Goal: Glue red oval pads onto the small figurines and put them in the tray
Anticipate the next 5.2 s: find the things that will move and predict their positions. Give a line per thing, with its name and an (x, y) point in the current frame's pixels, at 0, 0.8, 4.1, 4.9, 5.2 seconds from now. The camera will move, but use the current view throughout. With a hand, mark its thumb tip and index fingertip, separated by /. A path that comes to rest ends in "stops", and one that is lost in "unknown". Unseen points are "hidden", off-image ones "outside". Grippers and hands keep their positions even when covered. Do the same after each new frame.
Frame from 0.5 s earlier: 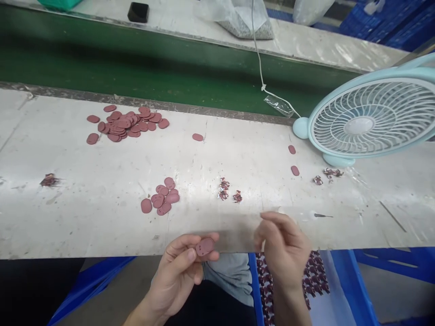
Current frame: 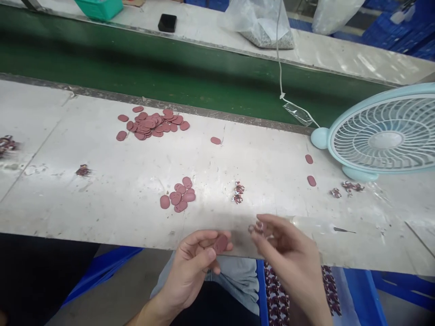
clear glue bottle: (309, 225) (309, 225) (309, 225) (316, 290) (315, 295)
red oval pad: (220, 244) (231, 253) hidden hidden hidden
red oval pad: (190, 194) (190, 194) (202, 239) (246, 258) (246, 260)
small red and silver figurine: (258, 228) (239, 252) hidden hidden hidden
left hand: (216, 249)/(216, 236) (229, 264)/(225, 255) (226, 245)/(223, 230) (244, 261)/(249, 246) (244, 263)/(249, 247)
right hand: (251, 230)/(252, 220) (237, 261)/(229, 249) (361, 289)/(312, 267) (297, 286)/(292, 256) (293, 292)/(292, 261)

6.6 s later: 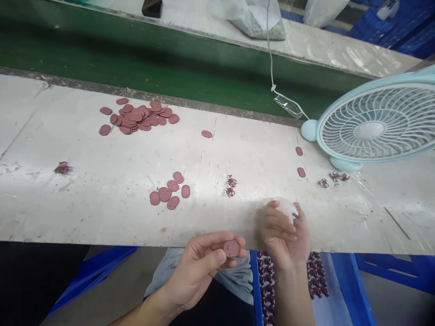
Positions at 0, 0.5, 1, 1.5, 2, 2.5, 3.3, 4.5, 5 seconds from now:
clear glue bottle: (284, 213) (284, 204) stops
red oval pad: (231, 248) (204, 236) (199, 233) (220, 243) (223, 242) (223, 242) (226, 245) hidden hidden
small red and silver figurine: (232, 182) (232, 183) (242, 193) (228, 241) (231, 241) (229, 239) (231, 239) (316, 313) (316, 307)
left hand: (225, 250)/(231, 236) (199, 238)/(205, 225) (195, 234)/(201, 221) (216, 252)/(214, 247) (221, 251)/(220, 251) (221, 252)/(220, 253) (221, 255)/(223, 253) unknown
right hand: (300, 204)/(284, 205) (226, 189)/(232, 185) (241, 199)/(235, 196) (228, 246)/(222, 233) (232, 247)/(227, 237) (229, 244)/(222, 235) (232, 246)/(229, 239) (315, 310)/(317, 308) (312, 301)/(315, 300)

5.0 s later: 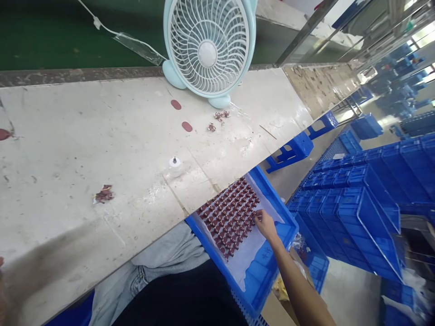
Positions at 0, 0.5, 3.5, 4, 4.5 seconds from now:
clear glue bottle: (173, 168) (173, 168) (169, 241) (168, 188) (161, 181)
red oval pad: hidden hidden (118, 258) (107, 257) (64, 269)
right hand: (253, 214)/(254, 211) (236, 198)/(228, 203) (131, 265)/(143, 218) (171, 173)/(150, 182) (76, 218)/(89, 197)

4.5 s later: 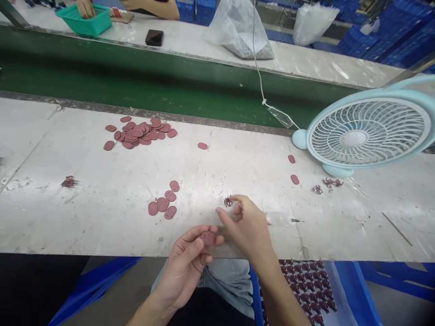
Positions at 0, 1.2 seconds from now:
red oval pad: (208, 238) (210, 251)
small red and silver figurine: (228, 201) (219, 249)
left hand: (204, 239)/(206, 228) (208, 259)/(206, 258)
right hand: (222, 211)/(229, 201) (214, 253)/(214, 241)

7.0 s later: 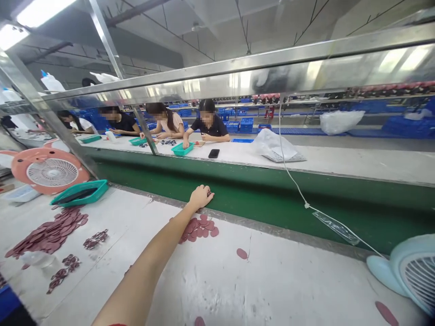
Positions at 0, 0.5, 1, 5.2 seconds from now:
red oval pad: (200, 321) (200, 321) hidden outside
bunch of small red figurines: (209, 194) (229, 202) outside outside
left hand: (212, 195)/(210, 190) (239, 213)/(236, 207) outside outside

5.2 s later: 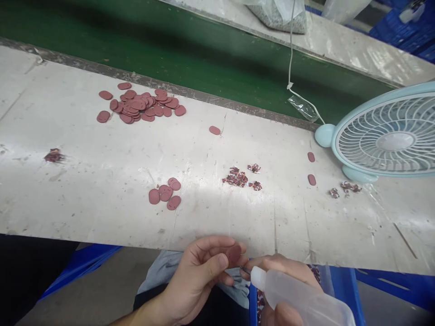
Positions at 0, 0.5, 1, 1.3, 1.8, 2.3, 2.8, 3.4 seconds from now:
clear glue bottle: hidden (313, 229) (322, 219) stops
red oval pad: (233, 254) (226, 246) (200, 236) (194, 245) (198, 253) (203, 253) (221, 257) (228, 260)
bunch of small red figurines: (237, 178) (237, 178) (237, 178) (234, 186) (231, 202) stops
small red and silver figurine: (254, 168) (254, 168) (254, 168) (252, 177) (248, 192) (253, 191) (249, 259) (257, 269)
left hand: (231, 253)/(233, 242) (222, 245)/(225, 235) (200, 236)/(200, 224) (193, 245)/(196, 232) (195, 250)/(201, 238) (197, 250)/(205, 239) (214, 257)/(219, 247) (223, 260)/(226, 250)

